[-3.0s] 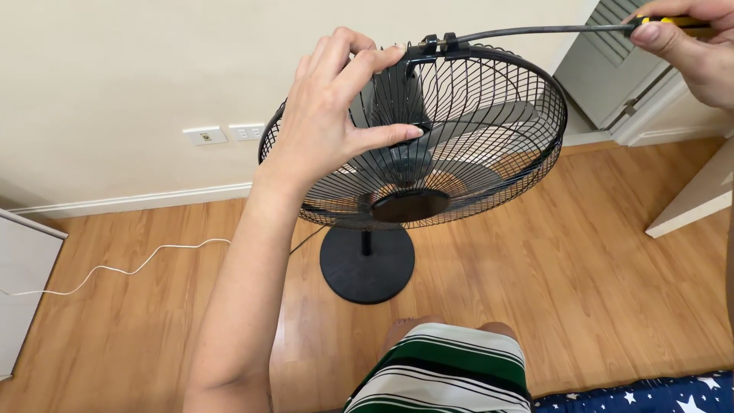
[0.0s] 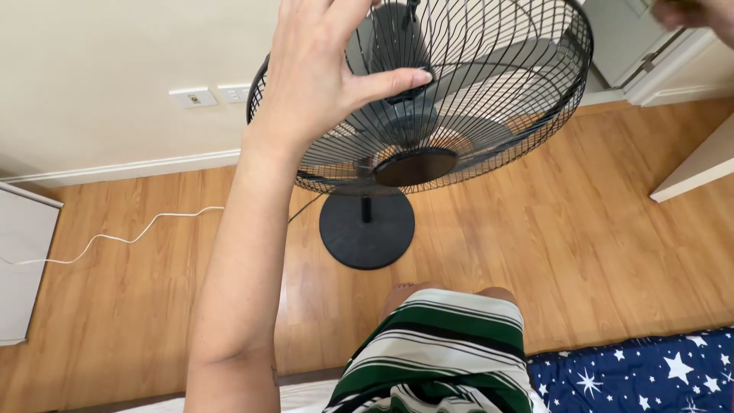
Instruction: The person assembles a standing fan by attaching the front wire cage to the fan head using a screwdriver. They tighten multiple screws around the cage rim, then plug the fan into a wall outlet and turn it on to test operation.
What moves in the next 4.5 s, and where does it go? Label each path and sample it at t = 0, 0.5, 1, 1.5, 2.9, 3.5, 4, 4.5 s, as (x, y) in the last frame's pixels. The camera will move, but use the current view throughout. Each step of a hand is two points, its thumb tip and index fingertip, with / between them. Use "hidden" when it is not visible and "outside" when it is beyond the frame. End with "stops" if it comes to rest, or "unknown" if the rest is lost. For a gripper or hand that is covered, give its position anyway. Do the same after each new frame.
yellow and black screwdriver: hidden outside outside outside outside (658, 65) (644, 29) (660, 53)
left hand: (418, 78)/outside (417, 85)/outside (428, 94)/outside (431, 95)/outside (429, 91)/outside (424, 92)/outside (433, 96)/outside (305, 110)/(267, 66)
right hand: outside/(654, 23) outside/(673, 18) outside (680, 2)/outside (680, 19)/(699, 26) (599, 61)/(597, 81) (593, 25)/(588, 39) (619, 39)/(614, 54)

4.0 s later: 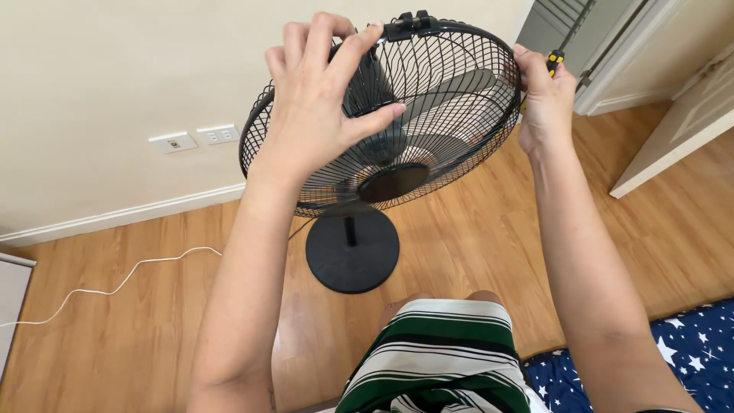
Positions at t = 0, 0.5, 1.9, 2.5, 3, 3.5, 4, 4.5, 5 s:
yellow and black screwdriver: (562, 48) (579, 66) hidden (580, 54) (572, 41) (572, 35) (579, 36) (563, 56) (581, 20)
black wire fan cage: (382, 120) (391, 122) (391, 128) (388, 129) (384, 133) (386, 137) (388, 141) (385, 139) (381, 136)
left hand: (393, 112)/(371, 31) (282, 133)/(245, 97) (225, 189)/(226, 176) (445, 50)/(426, 30) (434, 55)/(424, 38) (437, 57)/(426, 46) (434, 69)/(423, 52) (431, 60)/(418, 48) (424, 56)/(411, 41)
right hand: (522, 48)/(520, 58) (545, 57)/(545, 69) (556, 94)/(521, 114) (608, 74)/(612, 54) (602, 60)/(604, 39) (598, 52)/(604, 33) (607, 41)/(619, 32) (602, 44)/(595, 59) (626, 43)/(634, 31)

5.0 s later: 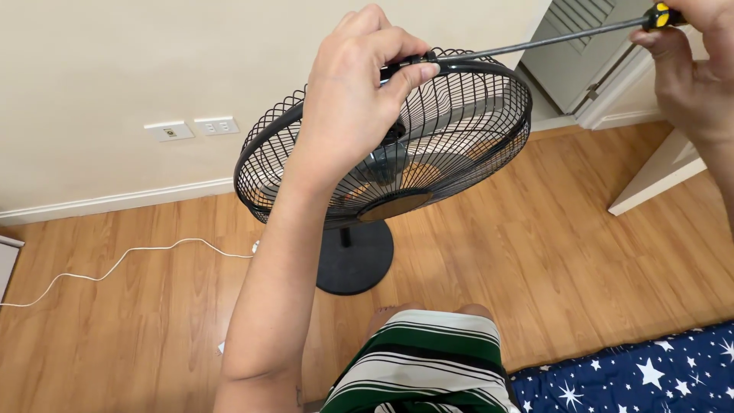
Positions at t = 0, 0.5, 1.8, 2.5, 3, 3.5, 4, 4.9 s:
yellow and black screwdriver: (596, 30) (571, 59) (576, 72) (573, 63) (594, 33) (564, 69) (572, 51) (577, 21)
left hand: (433, 66)/(420, 51) (431, 67)/(420, 46) (439, 78)/(427, 58) (434, 73)/(426, 51) (429, 71)/(420, 48) (429, 64)/(418, 47) (430, 71)/(422, 31) (418, 62)/(409, 40)
right hand: (642, 55)/(651, 43) (602, 75)/(617, 47) (608, 56)/(595, 85) (610, 48)/(601, 66) (627, 54)/(642, 41) (596, 57)/(596, 74) (610, 57)/(635, 46) (611, 45)/(628, 30)

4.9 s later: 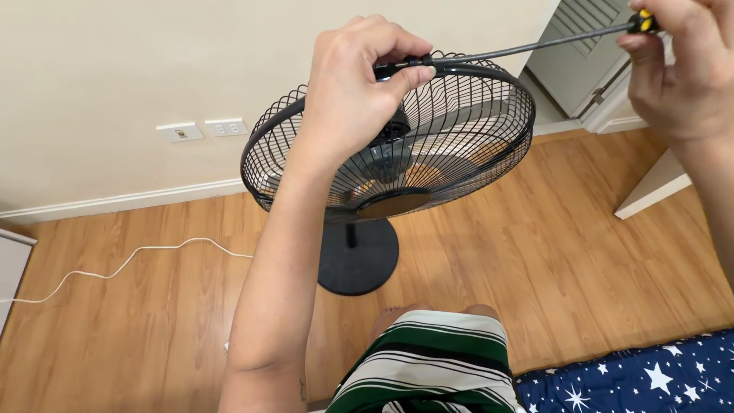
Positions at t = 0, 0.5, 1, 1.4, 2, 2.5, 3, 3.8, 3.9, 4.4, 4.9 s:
yellow and black screwdriver: (585, 34) (552, 84) (579, 46) (566, 61) (576, 43) (562, 63) (566, 60) (572, 51) (584, 43) (577, 53) (585, 28)
left hand: (430, 71)/(422, 50) (428, 69)/(419, 48) (431, 74)/(423, 56) (430, 75)/(422, 58) (425, 72)/(416, 53) (426, 71)/(417, 53) (423, 69)/(411, 52) (422, 71)/(413, 50) (426, 73)/(416, 42) (425, 72)/(421, 25) (412, 61)/(412, 36)
right hand: (618, 59)/(635, 45) (590, 87)/(591, 80) (616, 57)/(623, 43) (598, 41)/(585, 61) (614, 57)/(626, 44) (604, 46)/(597, 60) (601, 69)/(619, 59) (615, 64)/(636, 44) (629, 52)/(645, 33) (620, 44)/(597, 67) (625, 50)/(641, 31)

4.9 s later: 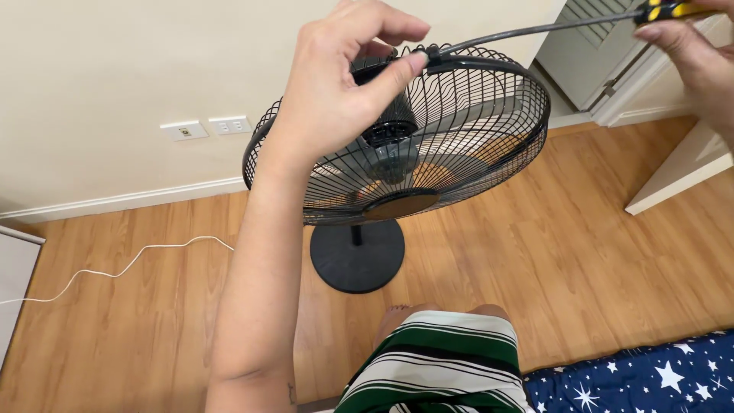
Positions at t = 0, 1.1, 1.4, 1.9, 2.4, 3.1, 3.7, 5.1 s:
yellow and black screwdriver: (596, 21) (657, 38) (609, 65) (582, 58) (586, 64) (503, 171) hidden (613, 52)
left hand: (416, 61)/(416, 34) (410, 52)/(415, 33) (405, 65)/(360, 60) (391, 75)/(351, 88) (361, 83)/(315, 58) (236, 206)/(261, 183) (279, 221)/(319, 211) (438, 86)/(425, 63)
right hand: (639, 44)/(655, 23) (608, 59)/(642, 75) (558, 63)/(555, 89) (534, 70)/(547, 83) (546, 59)/(567, 68) (526, 137)/(485, 141) (484, 167)/(452, 171) (652, 78)/(655, 82)

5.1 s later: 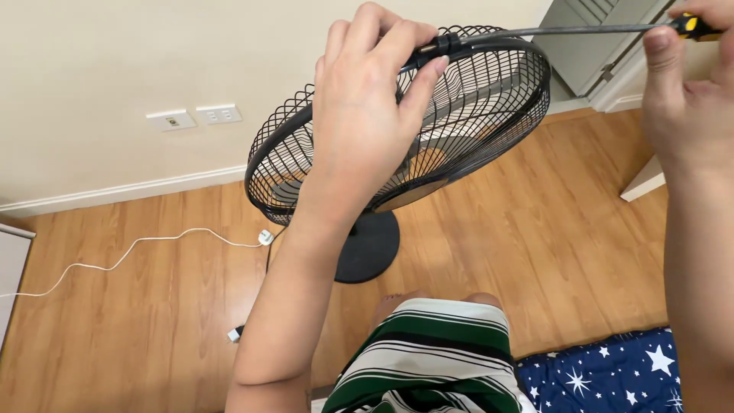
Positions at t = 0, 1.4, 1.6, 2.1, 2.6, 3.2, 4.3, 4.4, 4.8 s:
yellow and black screwdriver: (619, 29) (595, 46) (598, 49) (587, 38) (579, 48) (590, 23) (588, 38) (589, 40) (587, 23)
black wire fan cage: (398, 124) (391, 139) (387, 133) stops
left hand: (444, 64)/(431, 40) (429, 81)/(422, 64) (422, 74)/(413, 59) (416, 62)/(405, 48) (414, 59)/(403, 45) (418, 61)/(405, 47) (421, 60)/(407, 48) (422, 62)/(411, 48) (419, 59)/(405, 43)
right hand: (659, 55)/(662, 60) (652, 19)/(636, 49) (636, 49)/(639, 40) (630, 36)/(636, 38) (624, 70)/(640, 34) (641, 20)/(633, 33) (635, 26)/(625, 47) (632, 26)/(624, 48) (625, 59)/(644, 33)

